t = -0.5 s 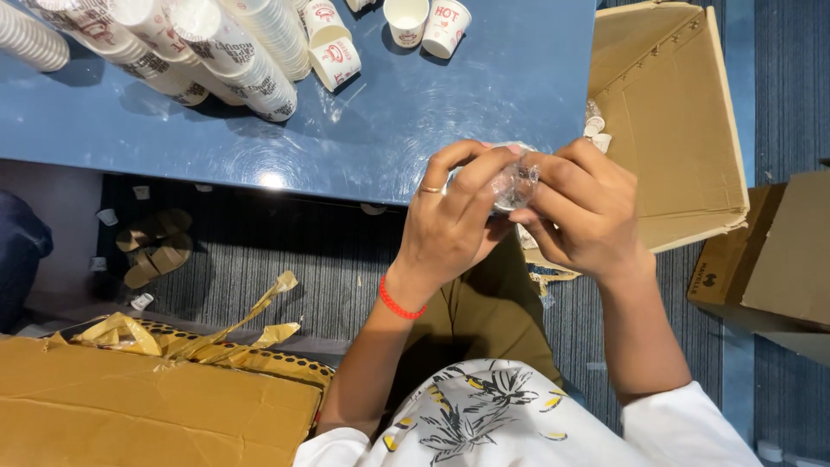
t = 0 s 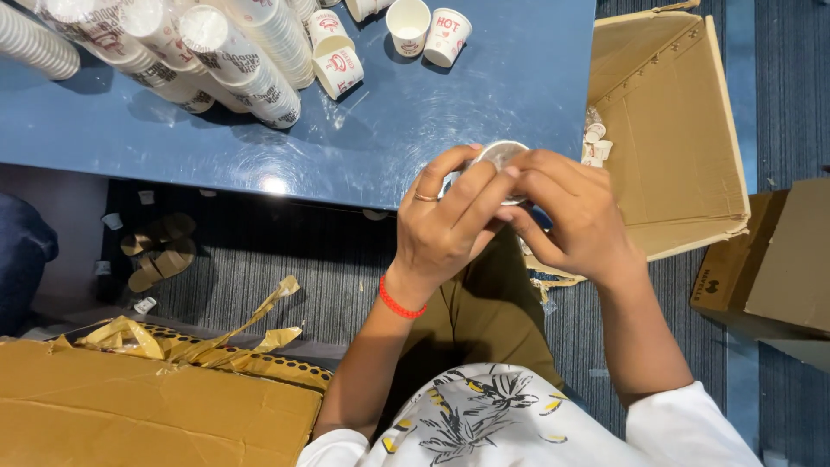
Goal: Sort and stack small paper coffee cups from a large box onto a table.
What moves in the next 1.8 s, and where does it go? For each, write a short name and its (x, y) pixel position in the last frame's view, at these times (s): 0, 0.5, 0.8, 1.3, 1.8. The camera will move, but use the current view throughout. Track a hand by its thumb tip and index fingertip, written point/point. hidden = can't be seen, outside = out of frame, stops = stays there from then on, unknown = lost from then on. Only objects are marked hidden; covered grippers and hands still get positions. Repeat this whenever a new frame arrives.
plastic-wrapped stack of paper cups: (499, 175) (444, 181) (398, 159) (254, 108) (228, 87)
left hand: (506, 200)/(505, 180) (411, 183)/(401, 175) (396, 190)/(338, 160) (307, 131)/(244, 122) (393, 91)/(361, 42)
right hand: (502, 207)/(518, 180) (486, 210)/(546, 177) (435, 179)/(478, 142) (382, 120)/(364, 82) (391, 25)/outside

